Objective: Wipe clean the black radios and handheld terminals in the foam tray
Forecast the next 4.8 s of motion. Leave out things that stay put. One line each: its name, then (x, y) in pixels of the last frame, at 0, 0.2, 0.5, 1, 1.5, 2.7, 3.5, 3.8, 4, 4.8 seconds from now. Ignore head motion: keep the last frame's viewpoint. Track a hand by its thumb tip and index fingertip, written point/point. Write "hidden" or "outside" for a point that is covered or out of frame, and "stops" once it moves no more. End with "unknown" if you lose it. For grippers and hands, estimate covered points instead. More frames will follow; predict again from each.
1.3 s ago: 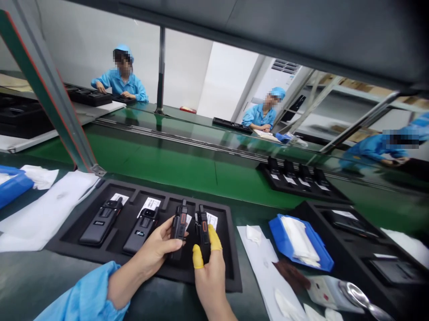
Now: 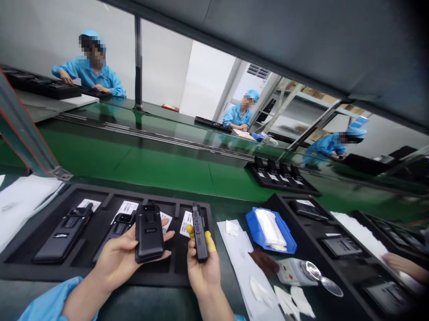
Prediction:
black handheld radio: (149, 233) (156, 236) (156, 239) (153, 231) (149, 229) (145, 239) (148, 227) (154, 230) (148, 228) (155, 217)
black handheld radio: (199, 233) (198, 234) (193, 240) (180, 246) (181, 252) (181, 252) (191, 249) (192, 248) (194, 243) (188, 219)
left hand: (142, 237)/(158, 216) (152, 246)/(155, 212) (159, 262)/(150, 209) (162, 250)/(142, 211) (158, 247)/(140, 214) (140, 233)/(151, 218) (165, 242)/(148, 208) (163, 247)/(150, 208) (157, 236)/(149, 209) (140, 209)/(142, 194)
right hand: (204, 232)/(196, 230) (204, 232)/(196, 231) (200, 236)/(194, 234) (191, 244)/(185, 234) (190, 247)/(183, 241) (189, 247)/(186, 239) (197, 244)/(187, 242) (196, 245)/(188, 240) (201, 239)/(196, 233) (186, 217)/(193, 202)

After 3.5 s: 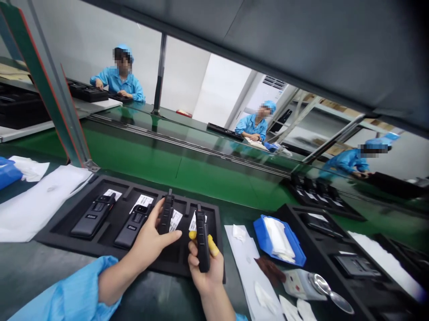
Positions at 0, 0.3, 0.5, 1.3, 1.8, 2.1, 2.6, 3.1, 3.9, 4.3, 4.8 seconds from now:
black handheld radio: (93, 217) (93, 217) (93, 217) (93, 217) (97, 218) (98, 216) (91, 204) (116, 214) (114, 216) (106, 224) (110, 224)
black handheld radio: (132, 226) (132, 226) (132, 226) (132, 226) (129, 230) (116, 226) (132, 218) (138, 222) (147, 220) (141, 229) (140, 228)
black handheld radio: (202, 240) (202, 239) (204, 236) (199, 215) (197, 218) stops
left hand: (180, 230)/(165, 200) (178, 234)/(167, 200) (174, 223)/(167, 201) (158, 200)/(159, 188) (101, 222)/(95, 201) (99, 222)/(91, 197) (92, 206)/(84, 190) (113, 216)/(118, 209) (111, 216)/(118, 210) (104, 213)/(119, 221) (117, 242)/(122, 217)
right hand: (207, 237)/(197, 234) (206, 237)/(199, 233) (210, 233)/(205, 229) (198, 213)/(204, 201) (126, 241)/(142, 232) (115, 242)/(129, 217) (138, 231)/(156, 201) (152, 236)/(162, 221) (157, 236)/(173, 216) (151, 241)/(167, 220) (149, 242)/(168, 218)

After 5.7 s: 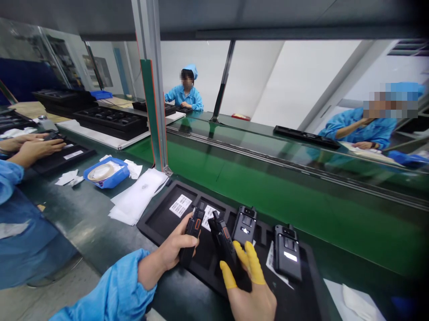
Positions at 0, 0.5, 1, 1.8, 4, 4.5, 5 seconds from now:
black handheld radio: (192, 235) (191, 232) (189, 229) (187, 218) hidden hidden (210, 250)
black handheld radio: (225, 245) (227, 246) (226, 244) (250, 237) (214, 199) stops
left hand: (197, 241)/(201, 216) (197, 239)/(199, 215) (198, 235)/(198, 216) (183, 221)/(192, 201) unknown
right hand: (231, 261)/(251, 240) (230, 261)/(252, 242) (228, 262)/(254, 242) (260, 251)/(249, 236) outside unknown

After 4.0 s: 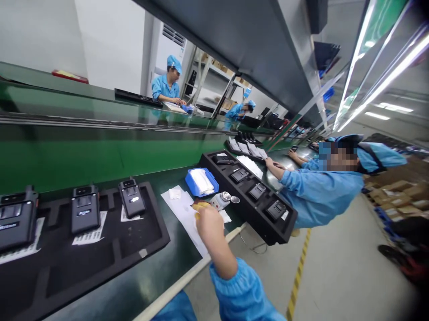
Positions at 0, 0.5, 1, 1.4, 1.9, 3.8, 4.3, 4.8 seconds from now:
black handheld radio: (132, 199) (132, 199) (132, 199) (132, 199) (132, 199) (130, 206) (130, 198) (122, 243)
small white cleaning wipe: (198, 215) (228, 190) (165, 238) outside outside (195, 221) (228, 194) (208, 201)
right hand: (196, 216)/(189, 212) (234, 204)/(230, 203) unknown

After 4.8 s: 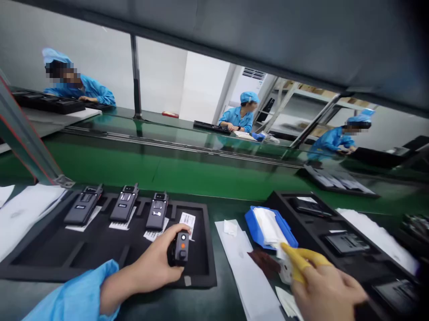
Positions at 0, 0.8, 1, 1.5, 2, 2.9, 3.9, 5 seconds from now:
black handheld radio: (157, 212) (157, 212) (157, 212) (157, 212) (157, 212) (157, 212) (157, 212) (158, 250)
black handheld radio: (180, 248) (186, 265) (184, 266) (182, 264) (183, 260) (186, 262) (191, 220) (189, 216)
small white cleaning wipe: (282, 253) (195, 251) (186, 255) (186, 256) (189, 253) (192, 243) (213, 257) (199, 249)
left hand: (177, 268)/(190, 232) (176, 281)/(196, 257) (176, 280)/(195, 257) (175, 280)/(195, 251) (176, 278)/(195, 249) (181, 277)/(196, 253) (201, 216)/(189, 190) (150, 266)/(167, 235)
right hand: (289, 265)/(279, 258) (216, 269)/(195, 260) (210, 269)/(191, 260) (208, 267)/(186, 263) (210, 264)/(192, 258) (208, 262)/(194, 256) (222, 270)/(214, 260) (211, 264)/(199, 252)

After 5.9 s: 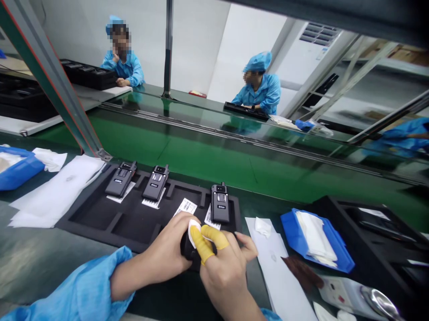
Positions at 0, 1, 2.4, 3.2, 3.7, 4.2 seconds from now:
black handheld radio: (156, 184) (156, 184) (156, 184) (156, 184) (159, 178) (151, 207)
black handheld radio: (190, 244) (190, 239) (189, 240) (188, 204) (187, 196) (187, 196)
small white cleaning wipe: (194, 232) (199, 228) (210, 238) (221, 244) (221, 244) (216, 236)
left hand: (183, 254)/(200, 232) (189, 252)/(199, 227) (181, 253)/(199, 227) (197, 203)/(186, 172) (172, 180)/(164, 161) (152, 218)/(158, 193)
right hand: (217, 245)/(198, 239) (212, 246)/(197, 242) (228, 250)/(209, 239) (234, 260)/(225, 257) (234, 259)/(224, 249) (228, 250)/(216, 239)

